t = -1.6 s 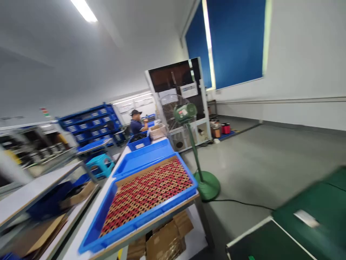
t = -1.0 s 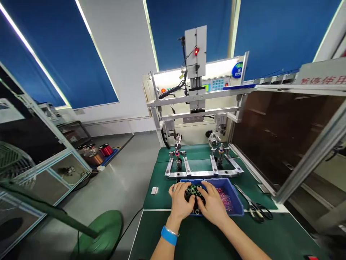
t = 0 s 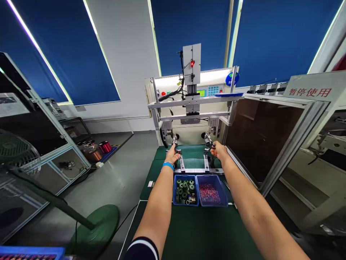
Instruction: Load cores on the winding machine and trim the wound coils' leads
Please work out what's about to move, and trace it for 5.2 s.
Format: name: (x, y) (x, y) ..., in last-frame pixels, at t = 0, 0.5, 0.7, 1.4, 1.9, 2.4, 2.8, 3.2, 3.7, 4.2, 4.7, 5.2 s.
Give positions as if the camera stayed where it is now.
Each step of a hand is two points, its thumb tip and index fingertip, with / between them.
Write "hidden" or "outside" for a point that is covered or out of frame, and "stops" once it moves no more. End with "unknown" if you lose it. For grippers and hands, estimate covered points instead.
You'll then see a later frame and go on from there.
copper wound stator coil: (212, 149) (199, 217) (192, 238) stops
red wound stator coil: (176, 152) (175, 150) (174, 145) (174, 195) (176, 228) stops
green unwound stator core: hidden hidden hidden hidden hidden (190, 181) (214, 143) (215, 148) (213, 151) stops
green unwound stator core: hidden hidden hidden hidden hidden hidden (181, 179) (179, 176) (180, 176) (176, 162) (173, 151) (176, 151)
small metal sleeve with blue end: hidden (201, 214) (192, 236) stops
small silver metal sleeve: hidden hidden hidden (174, 193) (175, 226) stops
left hand: (174, 144)/(175, 150) (173, 143)/(175, 145) (173, 142)/(174, 144) (172, 190)/(176, 190) (179, 237)/(178, 219) (184, 187)/(186, 184) (182, 179)/(182, 175) (182, 179)/(179, 174) (181, 176)/(180, 171) unknown
right hand: (213, 141)/(212, 146) (200, 222)/(193, 212) (193, 254)/(190, 243) (185, 189)/(184, 182) (192, 182)/(189, 176) (191, 186)/(185, 177) (209, 146)/(210, 143) (211, 151)/(212, 151) (212, 153)/(212, 152) (211, 153)/(212, 151) (212, 153)/(212, 151) (201, 183)/(199, 182)

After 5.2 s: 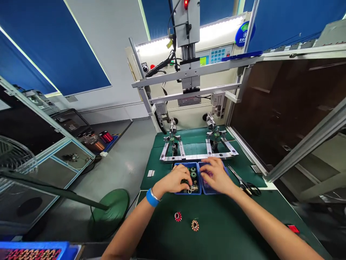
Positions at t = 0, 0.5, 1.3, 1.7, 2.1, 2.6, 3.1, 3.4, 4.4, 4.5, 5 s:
small metal cap with blue end: (194, 188) (192, 192) (185, 165) (172, 136) hidden hidden hidden hidden hidden hidden hidden
small metal cap with blue end: hidden hidden (203, 180) (204, 176) (205, 174) (203, 168) (211, 166) (210, 167) (216, 131) (216, 131) (217, 133)
left hand: (189, 187)/(191, 183) (191, 198)/(193, 192) (184, 157)/(183, 159) (171, 136)/(171, 135) (177, 129)/(178, 127) (208, 175)/(204, 162) (190, 157)/(193, 153) (172, 136)/(171, 135) (172, 138)/(171, 137) stops
right hand: (203, 173)/(200, 171) (197, 177)/(195, 179) (206, 175)/(202, 177) (207, 173)/(201, 172) (207, 172)/(203, 170) (205, 179)/(200, 170) (216, 166)/(212, 167) (214, 165)/(210, 164) (214, 133)/(217, 134) (214, 133)/(216, 133) (215, 137)/(215, 134)

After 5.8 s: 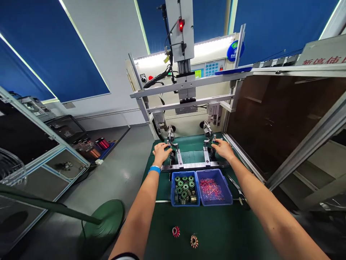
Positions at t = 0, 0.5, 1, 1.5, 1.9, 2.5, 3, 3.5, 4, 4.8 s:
copper wound stator coil: (194, 241) (194, 241) (194, 241) (191, 207) (189, 198) (190, 196) (183, 190) (194, 200) stops
small metal sleeve with blue end: (194, 240) (194, 240) (194, 240) (194, 205) (192, 196) (202, 186) (192, 198) hidden hidden hidden
left hand: (170, 150)/(169, 148) (135, 215)/(134, 206) (136, 236)/(127, 222) (186, 190)/(186, 177) (191, 197)/(191, 193) (189, 192)/(189, 191) (180, 185)/(182, 185) (191, 197)/(190, 191) (190, 200)/(193, 193) (192, 204)/(189, 194)

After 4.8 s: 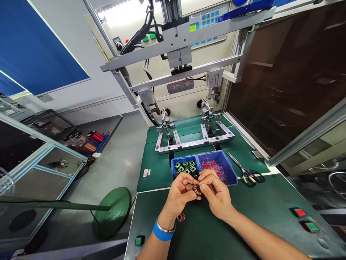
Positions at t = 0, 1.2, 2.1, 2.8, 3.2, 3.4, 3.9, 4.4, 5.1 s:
copper wound stator coil: (197, 190) (195, 193) (197, 195) (198, 193) (197, 192) (196, 191) (195, 190) (195, 189) (190, 185)
black-handled scissors: (246, 173) (246, 173) (246, 173) (246, 173) (246, 173) (246, 173) (246, 173) (246, 172) (261, 173)
left hand: (196, 194)/(192, 182) (190, 187)/(194, 180) (194, 192)/(203, 189) (203, 189)/(206, 194) (200, 186)/(204, 191) (203, 187)/(205, 196) (195, 186)/(197, 189) (194, 186)/(196, 187) (189, 182)/(191, 184)
right hand: (203, 184)/(201, 188) (202, 193)/(193, 188) (198, 187)/(198, 192) (199, 185)/(200, 190) (199, 182)/(197, 185) (201, 182)/(199, 186) (250, 173)/(248, 170) (246, 176)/(246, 175) (269, 181)/(263, 172)

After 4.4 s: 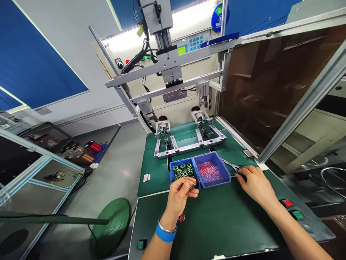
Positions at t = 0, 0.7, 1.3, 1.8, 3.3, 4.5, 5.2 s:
copper wound stator coil: (191, 187) (187, 185) (204, 188) (206, 186) (183, 184) (160, 205) (158, 211)
red wound stator coil: (182, 217) (182, 217) (182, 217) (182, 217) (182, 217) (182, 217) (196, 185)
black-handled scissors: (238, 170) (251, 170) (228, 186) (230, 186) (249, 186) stops
small silver metal sleeve: hidden hidden hidden hidden (180, 215) (180, 215) (197, 182)
left hand: (189, 182)/(192, 184) (185, 178)/(187, 181) (212, 181)/(206, 185) (214, 178)/(207, 182) (182, 188)/(182, 180) (162, 208)/(157, 200) (194, 187)/(193, 180)
right hand: (238, 172)/(238, 172) (255, 174)/(251, 168) (227, 194)/(223, 186) (232, 190)/(227, 186) (188, 186)/(189, 185) (193, 228)/(187, 211) (192, 190)/(191, 181)

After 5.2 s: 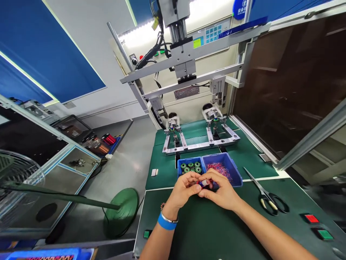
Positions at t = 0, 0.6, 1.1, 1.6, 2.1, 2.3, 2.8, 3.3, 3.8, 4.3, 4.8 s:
red wound stator coil: (204, 185) (196, 190) (180, 176) (184, 178) (200, 187) (198, 187) (199, 189) (200, 193) (202, 195) (199, 191) (197, 188)
small silver metal sleeve: (205, 183) (199, 187) (198, 184) hidden hidden hidden hidden hidden hidden hidden hidden
left hand: (203, 187)/(202, 180) (195, 189)/(197, 188) (177, 174)/(179, 172) (181, 177)/(182, 173) (198, 187)/(197, 180) (195, 186)/(196, 180) (196, 189)/(197, 180) (195, 187)/(205, 185) (203, 191)/(202, 196) (208, 191)/(207, 198) (195, 184)/(196, 188)
right hand: (200, 190)/(200, 180) (204, 183)/(198, 182) (201, 179)/(199, 177) (195, 185)/(193, 180) (206, 179)/(204, 180) (206, 182)/(203, 176) (202, 185)/(197, 185) (202, 185)/(200, 191) (202, 183)/(201, 188) (208, 178)/(206, 182) (270, 202)/(269, 201)

